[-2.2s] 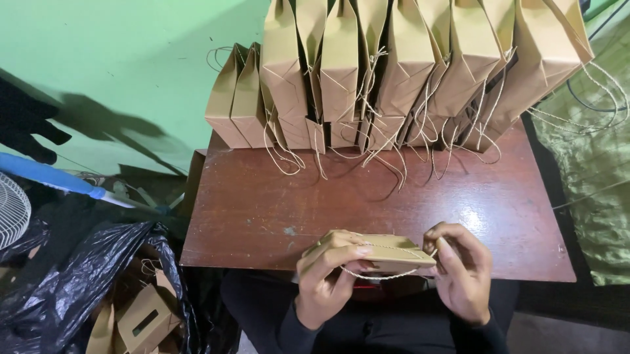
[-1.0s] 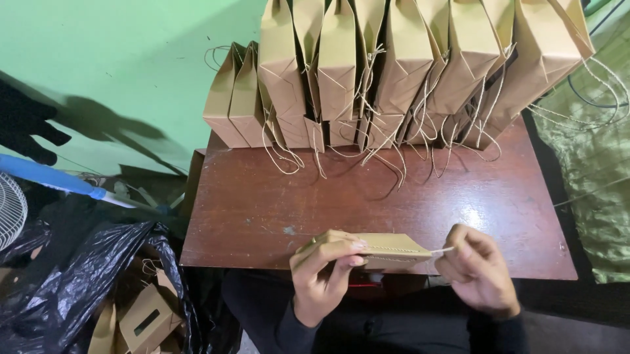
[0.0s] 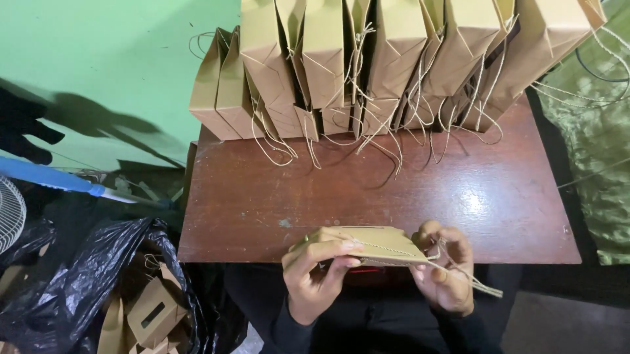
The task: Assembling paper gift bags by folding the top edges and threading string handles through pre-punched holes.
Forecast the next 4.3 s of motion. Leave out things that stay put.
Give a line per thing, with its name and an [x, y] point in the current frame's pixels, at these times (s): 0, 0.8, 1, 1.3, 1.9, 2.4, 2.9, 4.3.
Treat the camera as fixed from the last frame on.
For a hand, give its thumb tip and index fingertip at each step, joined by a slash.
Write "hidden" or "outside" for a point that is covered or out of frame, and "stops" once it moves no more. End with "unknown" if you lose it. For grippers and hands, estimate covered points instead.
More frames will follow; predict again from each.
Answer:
brown paper gift bag with window: [376, 246] [376, 247] [375, 247] [379, 246] [382, 237] [356, 230] [356, 231] [369, 240]
twine string handle: [448, 269] [463, 294] [452, 269] [460, 262] [453, 249] [434, 264] [436, 271] [451, 261]
left hand: [355, 255]/[353, 250] [362, 270]/[351, 256] [358, 263]/[346, 250] [355, 254]/[352, 243] [376, 263]/[362, 242] [346, 277]/[363, 288] [345, 276]/[363, 281] [353, 276]/[351, 274]
right hand: [435, 273]/[441, 234] [439, 274]/[439, 281] [473, 271]/[468, 276] [515, 289]/[514, 285] [465, 244]/[459, 257] [425, 270]/[418, 267] [437, 275]/[445, 279] [497, 263]/[484, 229]

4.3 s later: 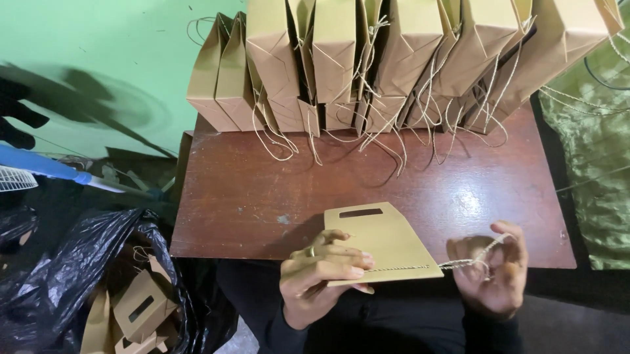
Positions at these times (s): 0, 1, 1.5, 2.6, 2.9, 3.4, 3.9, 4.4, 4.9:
brown paper gift bag with window: [379, 241] [388, 244] [387, 241] [392, 240] [395, 246] [397, 246] [403, 233] stops
twine string handle: [458, 264] [449, 281] [456, 269] [469, 292] [480, 292] [486, 293] [427, 271] [430, 280] [429, 290]
left hand: [362, 277]/[360, 275] [369, 285]/[380, 273] [369, 272]/[357, 270] [388, 277]/[389, 272] [397, 294]/[380, 282] [398, 295]/[388, 284] [404, 272]/[408, 266] [409, 277]/[411, 272] [407, 272]/[383, 286]
right hand: [505, 266]/[493, 232] [448, 276]/[447, 281] [440, 285]/[443, 288] [472, 290]/[487, 260] [468, 275]/[460, 266] [472, 279]/[459, 282] [425, 307]/[412, 282] [422, 292]/[414, 296] [396, 310]/[394, 308]

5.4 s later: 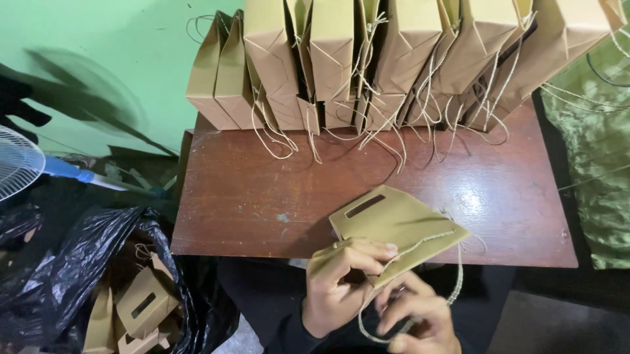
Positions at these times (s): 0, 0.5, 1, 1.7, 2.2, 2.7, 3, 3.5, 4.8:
brown paper gift bag with window: [396, 228] [392, 244] [388, 244] [390, 239] [386, 245] [376, 240] [365, 235] [376, 232] [354, 226]
twine string handle: [433, 310] [445, 272] [457, 255] [474, 250] [432, 269] [448, 267] [433, 269] [420, 276] [404, 299]
left hand: [393, 267]/[378, 272] [375, 292]/[370, 285] [367, 275]/[351, 267] [372, 269]/[365, 257] [364, 267]/[363, 264] [375, 300]/[376, 292] [372, 293]/[373, 291] [379, 294]/[382, 294] [408, 288]/[404, 283]
right hand: [393, 346]/[380, 333] [492, 244]/[443, 225] [528, 237]/[520, 234] [596, 230]/[573, 238] [446, 280]/[438, 272] [472, 261]/[454, 266] [446, 265]/[431, 271] [447, 255]/[449, 276] [413, 294]/[422, 304]

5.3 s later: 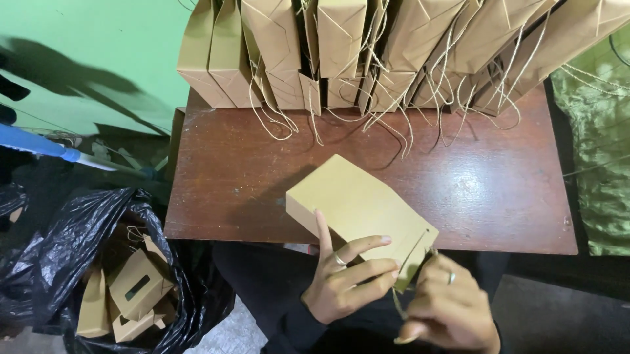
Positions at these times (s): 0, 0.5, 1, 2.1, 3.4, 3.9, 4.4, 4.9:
brown paper gift bag with window: [360, 212] [360, 212] [357, 223] [367, 226] [387, 197] [374, 186] [363, 196] [372, 195]
twine string handle: [406, 280] [411, 260] [408, 255] [410, 260] [382, 270] [381, 262] [387, 261] [381, 257]
left hand: [395, 270]/[392, 280] [396, 272]/[389, 286] [381, 286]/[378, 294] [390, 299]/[373, 293] [387, 289]/[372, 260] [384, 272]/[373, 247] [386, 262]/[382, 257] [385, 267]/[374, 256]
right hand: [401, 334]/[410, 315] [415, 261]/[425, 260] [424, 224]/[428, 236] [444, 220]/[441, 247] [381, 262]/[405, 283] [383, 251]/[395, 271] [375, 288]/[389, 272] [370, 273]/[379, 265]

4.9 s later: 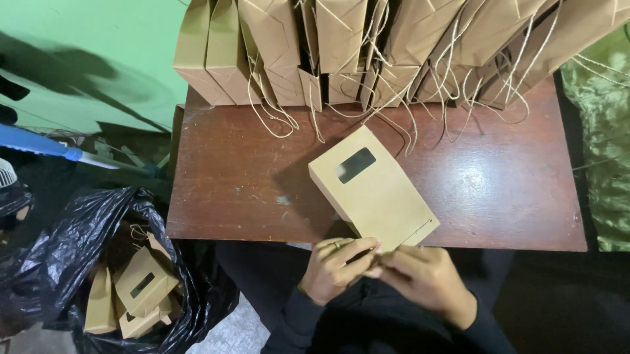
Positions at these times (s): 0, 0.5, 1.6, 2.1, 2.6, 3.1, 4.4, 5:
brown paper gift bag with window: [372, 193] [360, 186] [359, 178] stops
twine string handle: [382, 256] [378, 251] [385, 240] stops
left hand: [386, 266]/[375, 255] [370, 241]/[365, 252] [382, 238]/[378, 243] [377, 235]/[376, 239] [376, 241]/[378, 237] [376, 233]/[375, 243] [365, 239]/[371, 236] [362, 231]/[366, 242]
right hand: [371, 272]/[380, 264] [384, 252]/[387, 247] [393, 239]/[390, 236] [395, 239]/[390, 229] [392, 226]/[395, 224] [390, 229]/[395, 226] [395, 227]/[390, 222] [396, 227]/[397, 229]

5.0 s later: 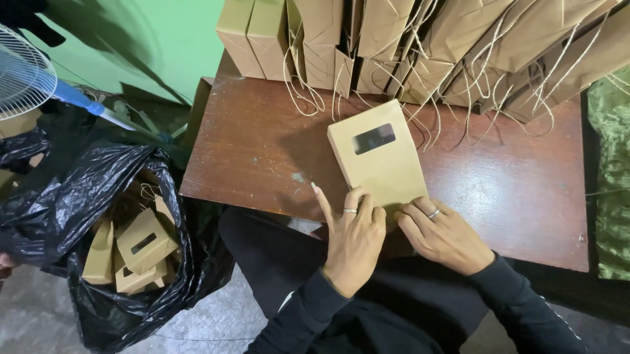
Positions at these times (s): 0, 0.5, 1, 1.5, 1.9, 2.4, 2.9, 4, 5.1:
brown paper gift bag with window: [379, 163] [381, 163] [380, 162] [380, 161] [380, 160] [380, 159] [379, 160] [382, 160] [382, 215]
twine string handle: [392, 225] [392, 226] [389, 227] [385, 226] [387, 224] [384, 223] [384, 222] [386, 224] [412, 262]
left hand: [372, 216]/[375, 227] [374, 219]/[377, 229] [384, 222]/[377, 227] [376, 229]/[378, 226] [383, 234]/[385, 223] [381, 227]/[377, 223] [376, 227]/[373, 226] [372, 231]/[378, 224] [377, 264]/[365, 230]
right hand: [406, 218]/[406, 220] [399, 225]/[402, 225] [397, 232]/[394, 220] [393, 219]/[400, 220] [391, 221]/[393, 215] [390, 223]/[391, 218] [390, 222]/[392, 218] [393, 221]/[395, 221] [434, 224]/[436, 229]

